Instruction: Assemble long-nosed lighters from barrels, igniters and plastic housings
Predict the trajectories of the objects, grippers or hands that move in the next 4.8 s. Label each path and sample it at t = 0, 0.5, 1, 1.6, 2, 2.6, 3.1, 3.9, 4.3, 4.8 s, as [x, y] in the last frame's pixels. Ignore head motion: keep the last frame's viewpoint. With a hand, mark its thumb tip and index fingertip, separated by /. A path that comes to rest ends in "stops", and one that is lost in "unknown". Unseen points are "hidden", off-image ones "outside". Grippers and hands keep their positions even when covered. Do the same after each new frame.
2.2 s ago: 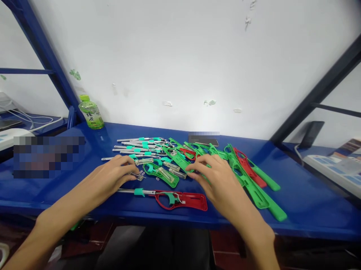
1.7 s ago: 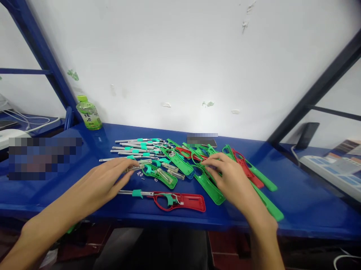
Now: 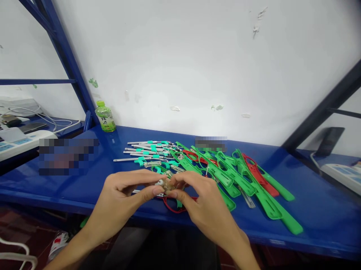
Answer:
clear lighter fuel tank: [167, 184] [168, 192] [178, 177] [174, 180] [175, 180] [181, 177] [186, 172] [175, 179] [178, 179] [175, 183]
left hand: [165, 186]/[168, 183] [165, 191]/[171, 192] [148, 171]/[147, 172] [151, 172]/[150, 176] [152, 169]/[150, 173] [155, 166]/[152, 170] [166, 174]/[166, 179] [165, 175]/[158, 176] [163, 173]/[152, 176] [163, 174]/[153, 179]
right hand: [169, 191]/[168, 192] [167, 197]/[165, 199] [178, 185]/[177, 186] [174, 187]/[175, 189] [175, 185]/[175, 187] [180, 182]/[174, 171] [184, 176]/[178, 174] [175, 181]/[167, 178] [177, 183]/[169, 179] [174, 186]/[165, 183]

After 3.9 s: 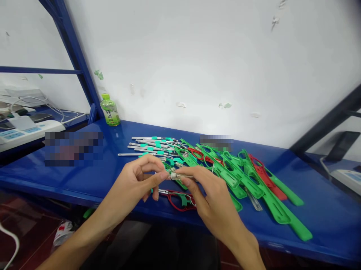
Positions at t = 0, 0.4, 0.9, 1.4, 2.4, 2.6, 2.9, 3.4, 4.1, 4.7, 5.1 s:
clear lighter fuel tank: [182, 176] [185, 177] [182, 180] [181, 180] [174, 182] [173, 182] [175, 180] [204, 176] [192, 191] [191, 195] [190, 199]
left hand: [172, 172]/[164, 173] [170, 170]/[158, 172] [170, 171]/[159, 175] [169, 170]/[159, 175] [168, 176]/[139, 191] [168, 175]/[138, 192] [170, 172]/[157, 177] [179, 192]/[188, 194] [182, 199]/[186, 201] [182, 196]/[186, 196] [180, 196]/[187, 196]
right hand: [182, 179]/[173, 176] [184, 180]/[176, 177] [181, 184]/[172, 181] [182, 183]/[173, 179] [186, 184]/[171, 176] [188, 183]/[171, 174] [186, 183]/[174, 176] [198, 187]/[206, 190] [199, 193]/[196, 199] [201, 193]/[197, 201] [200, 194]/[196, 203]

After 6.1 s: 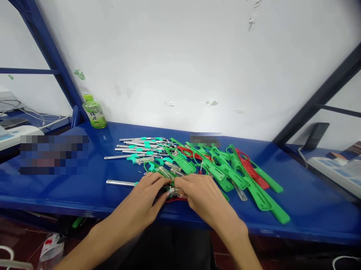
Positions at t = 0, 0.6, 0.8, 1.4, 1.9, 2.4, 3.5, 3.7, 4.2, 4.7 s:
clear lighter fuel tank: [177, 192] [174, 198] [174, 199] [177, 207] [175, 204] [182, 191] [183, 180] [184, 182] [184, 181] [182, 183]
left hand: [167, 191]/[176, 186] [166, 188]/[173, 190] [166, 187]/[173, 190] [166, 189]/[172, 191] [166, 188]/[172, 189] [166, 191]/[169, 189] [166, 194]/[173, 196] [159, 188]/[169, 187] [148, 184]/[152, 189] [145, 185]/[151, 193]
right hand: [188, 188]/[182, 196] [188, 191]/[180, 199] [188, 191]/[180, 199] [179, 189]/[177, 199] [179, 189]/[178, 199] [182, 186]/[174, 190] [181, 178]/[172, 181] [180, 180]/[175, 185] stops

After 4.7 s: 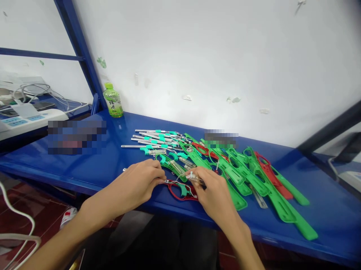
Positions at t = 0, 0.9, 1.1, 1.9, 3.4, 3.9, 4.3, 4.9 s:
clear lighter fuel tank: [197, 179] [212, 174] [215, 183] [207, 185] [205, 187] [205, 184] [205, 184] [208, 188]
left hand: [160, 176]/[165, 185] [185, 178]/[190, 180] [188, 182]/[191, 184] [188, 184]/[191, 186] [189, 186]/[191, 188] [187, 183]/[191, 184] [188, 183]/[190, 185] [195, 205]/[197, 187]
right hand: [195, 177]/[189, 182] [211, 172]/[221, 189] [204, 177]/[218, 194] [196, 180]/[206, 194] [193, 185]/[200, 196] [196, 187]/[194, 178] [197, 186]/[194, 182] [201, 188]/[198, 187]

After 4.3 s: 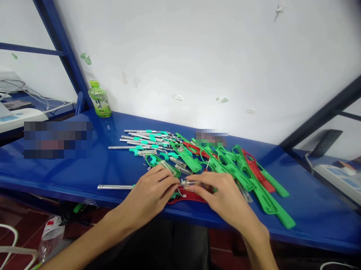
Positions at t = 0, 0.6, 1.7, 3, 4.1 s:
clear lighter fuel tank: [195, 184] [197, 188] [194, 192] stops
left hand: [178, 183]/[180, 186] [185, 205]/[186, 186] [184, 203]/[185, 196] [170, 179]/[181, 176] [131, 149]/[132, 149]
right hand: [187, 186]/[184, 182] [191, 187]/[188, 187] [190, 192]/[189, 196] [221, 163]/[216, 159] [217, 162]/[209, 160]

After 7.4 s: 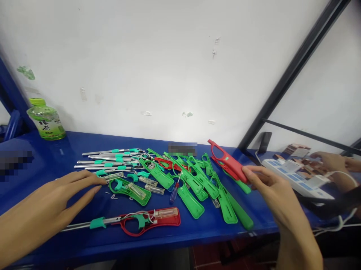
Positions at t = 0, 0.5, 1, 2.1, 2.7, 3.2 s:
red lighter housing with metal barrel: [136, 221] [136, 221] [136, 221] [139, 225] [138, 228] [137, 230]
red housing cover half: [230, 163] [149, 209] [153, 209] [147, 181] [140, 190] [129, 212]
left hand: [98, 189]/[105, 184] [117, 208]/[133, 186] [119, 207]/[135, 195] [128, 221]/[136, 219] [128, 220]/[133, 222] [128, 215]/[130, 226]
right hand: [243, 170]/[240, 172] [171, 196]/[169, 202] [164, 212]/[164, 198] [154, 206]/[143, 208] [151, 215]/[142, 217] [153, 219]/[142, 223]

